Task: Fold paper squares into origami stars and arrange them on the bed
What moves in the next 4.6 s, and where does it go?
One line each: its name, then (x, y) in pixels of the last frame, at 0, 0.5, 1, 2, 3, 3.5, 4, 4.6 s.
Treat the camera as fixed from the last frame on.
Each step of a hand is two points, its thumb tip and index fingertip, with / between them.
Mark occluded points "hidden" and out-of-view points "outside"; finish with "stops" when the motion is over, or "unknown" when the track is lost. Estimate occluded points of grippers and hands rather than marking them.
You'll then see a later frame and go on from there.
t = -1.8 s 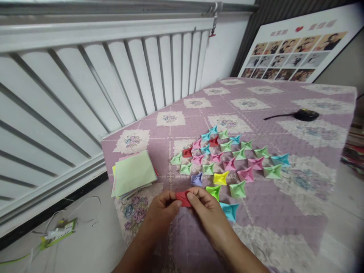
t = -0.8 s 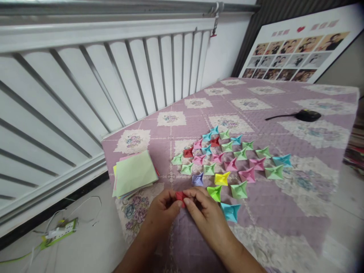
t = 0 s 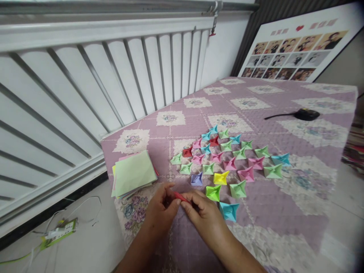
red origami piece: (180, 197) (180, 199) (180, 200) (178, 202) (178, 201) (176, 203) (175, 196) (173, 202)
left hand: (178, 200)/(176, 188) (176, 199)/(178, 199) (178, 199)/(179, 198) (175, 192)/(179, 196) (173, 200)/(176, 197) (171, 200)/(174, 204) (165, 195)/(166, 196) (162, 202)/(165, 202)
right hand: (182, 201)/(177, 202) (182, 199)/(181, 203) (183, 199)/(185, 207) (182, 195)/(183, 207) (184, 199)/(182, 205) (181, 203)/(179, 208) (184, 194)/(185, 199) (181, 201)/(182, 203)

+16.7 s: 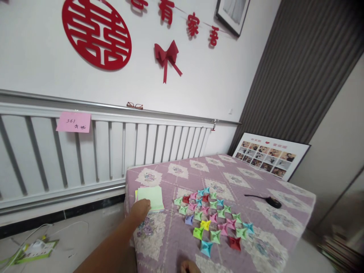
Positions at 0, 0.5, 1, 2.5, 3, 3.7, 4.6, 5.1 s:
light green paper sheet: (150, 198) (155, 206) (167, 259) outside outside outside outside outside
left hand: (150, 207)/(148, 208) (151, 211)/(151, 215) unknown

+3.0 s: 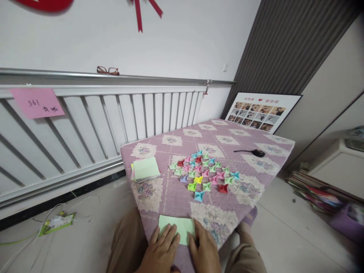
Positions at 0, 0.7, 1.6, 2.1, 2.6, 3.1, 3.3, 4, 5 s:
light green paper sheet: (177, 229) (176, 230) (179, 231) (186, 233) (181, 227) stops
left hand: (173, 265)/(180, 235) (175, 270)/(183, 240) (158, 253)/(162, 221) (166, 243)/(174, 233) (169, 240)/(170, 241) (163, 237)/(168, 236) (162, 231)/(165, 234) (164, 226)/(163, 230) (168, 229)/(170, 229)
right hand: (191, 233)/(192, 219) (191, 233)/(186, 220) (169, 255)/(169, 224) (176, 256)/(175, 226) (178, 247)/(173, 230) (181, 244)/(178, 245) (179, 241)/(181, 247) (182, 233)/(184, 241) (184, 232)/(185, 236)

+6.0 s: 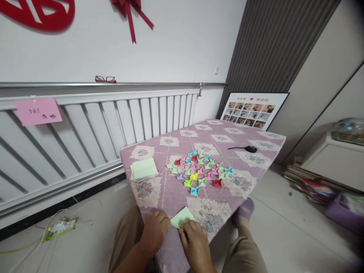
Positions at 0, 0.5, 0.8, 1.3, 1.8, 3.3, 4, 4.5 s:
light green paper sheet: (183, 218) (172, 225) (170, 224) (177, 225) (179, 223) (180, 219) (180, 221) (184, 220)
left hand: (169, 222)/(169, 226) (168, 214)/(167, 219) (157, 207)/(161, 205) (172, 259)/(177, 229) (174, 244)/(179, 231) (173, 230)/(177, 227) (170, 233)/(176, 228) (179, 232)/(176, 228)
right hand: (182, 229)/(182, 232) (179, 229)/(175, 231) (179, 221)/(177, 223) (186, 225)/(185, 222) (187, 229)/(183, 231) (185, 227)/(183, 230) (184, 230)/(188, 207) (188, 226)/(200, 211)

